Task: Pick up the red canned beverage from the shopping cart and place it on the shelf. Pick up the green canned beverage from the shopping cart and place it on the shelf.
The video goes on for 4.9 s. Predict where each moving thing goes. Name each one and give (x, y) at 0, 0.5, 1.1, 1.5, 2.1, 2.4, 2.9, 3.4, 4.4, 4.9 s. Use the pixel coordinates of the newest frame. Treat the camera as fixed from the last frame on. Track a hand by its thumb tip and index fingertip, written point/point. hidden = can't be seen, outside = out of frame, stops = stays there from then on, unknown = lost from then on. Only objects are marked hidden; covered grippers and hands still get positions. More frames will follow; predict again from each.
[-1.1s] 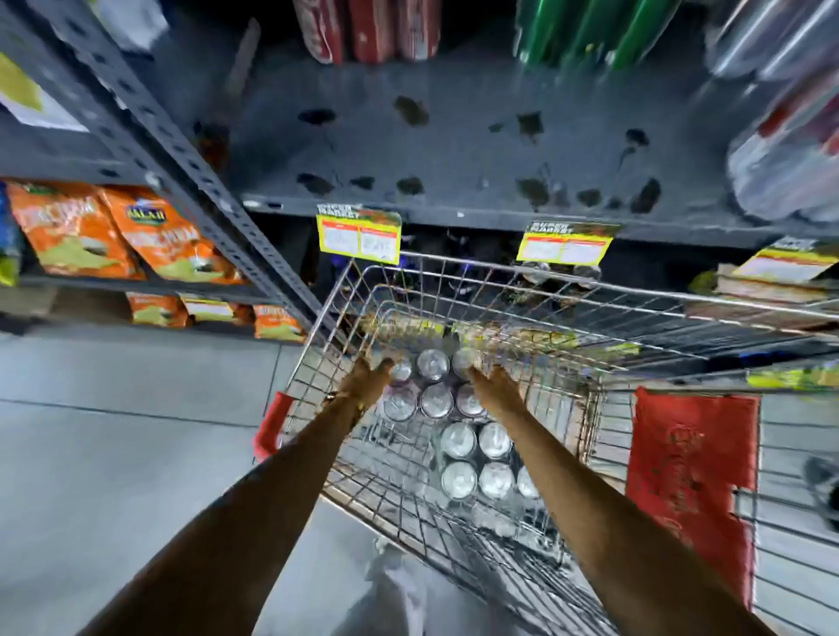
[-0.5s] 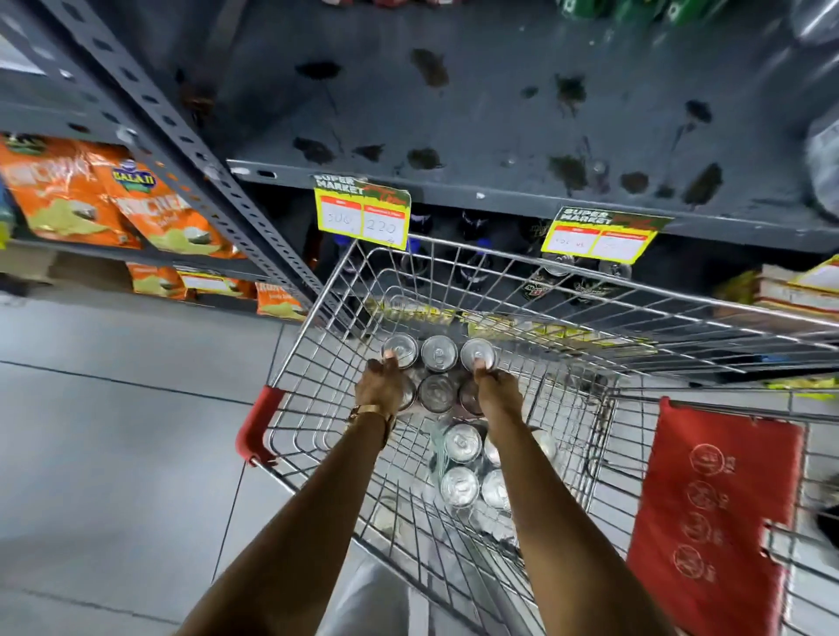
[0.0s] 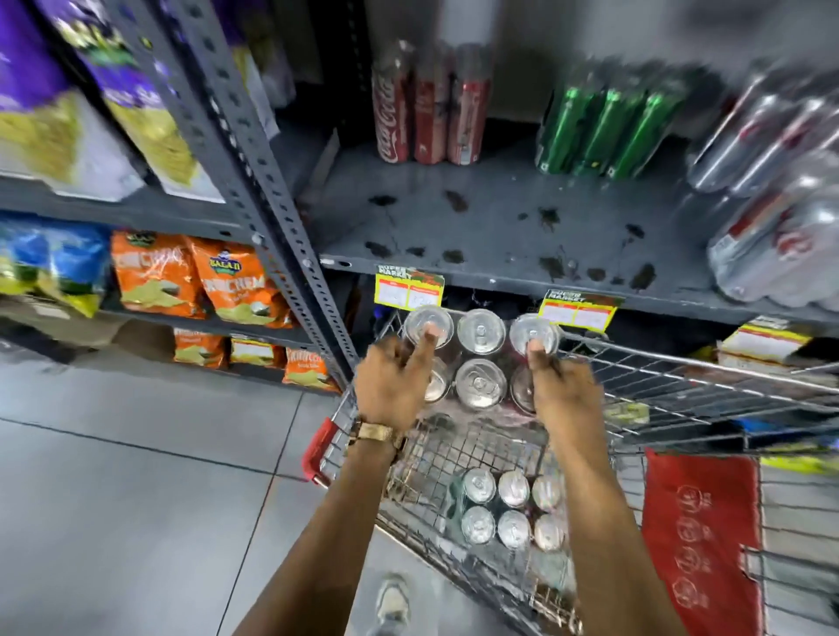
six-pack of red cans: (480, 363) (450, 207) (423, 184) (415, 197) stops
six-pack of green cans: (511, 511) (511, 511) (511, 511) (511, 511) (515, 508) (514, 508) (518, 477) (601, 348) (627, 202) (625, 209)
left hand: (432, 326)/(414, 369) (407, 164)/(377, 205) (377, 140)/(375, 181) (395, 233)/(371, 228) (473, 465)/(463, 498) (486, 481)/(481, 496) (483, 438)/(467, 446) (554, 279)/(525, 291) (609, 136)/(575, 155) (597, 158)/(559, 178)
right hand: (534, 338)/(519, 388) (502, 138)/(521, 184) (465, 119)/(491, 146) (482, 222)/(521, 208) (537, 494)/(557, 499) (534, 502)/(537, 496) (546, 463)/(556, 476) (664, 348)/(658, 398) (698, 168)/(701, 199) (694, 161)/(693, 195)

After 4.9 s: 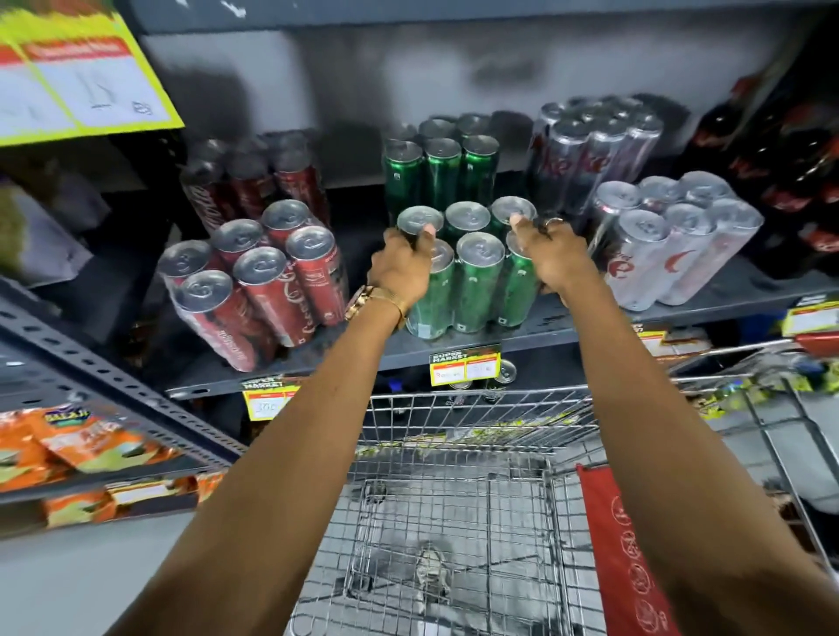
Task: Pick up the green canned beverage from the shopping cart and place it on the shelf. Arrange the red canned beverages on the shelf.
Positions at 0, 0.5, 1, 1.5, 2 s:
six-pack of red cans: (258, 285) (258, 285) (258, 285) (270, 290) (274, 293)
left hand: (428, 225)/(404, 245) (429, 224)/(404, 246) (224, 297)/(179, 283) (190, 272)/(165, 249) (190, 275)/(173, 249)
right hand: (513, 212)/(527, 236) (514, 216)/(533, 235) (320, 219)/(350, 200) (304, 261)/(319, 278) (305, 268)/(319, 280)

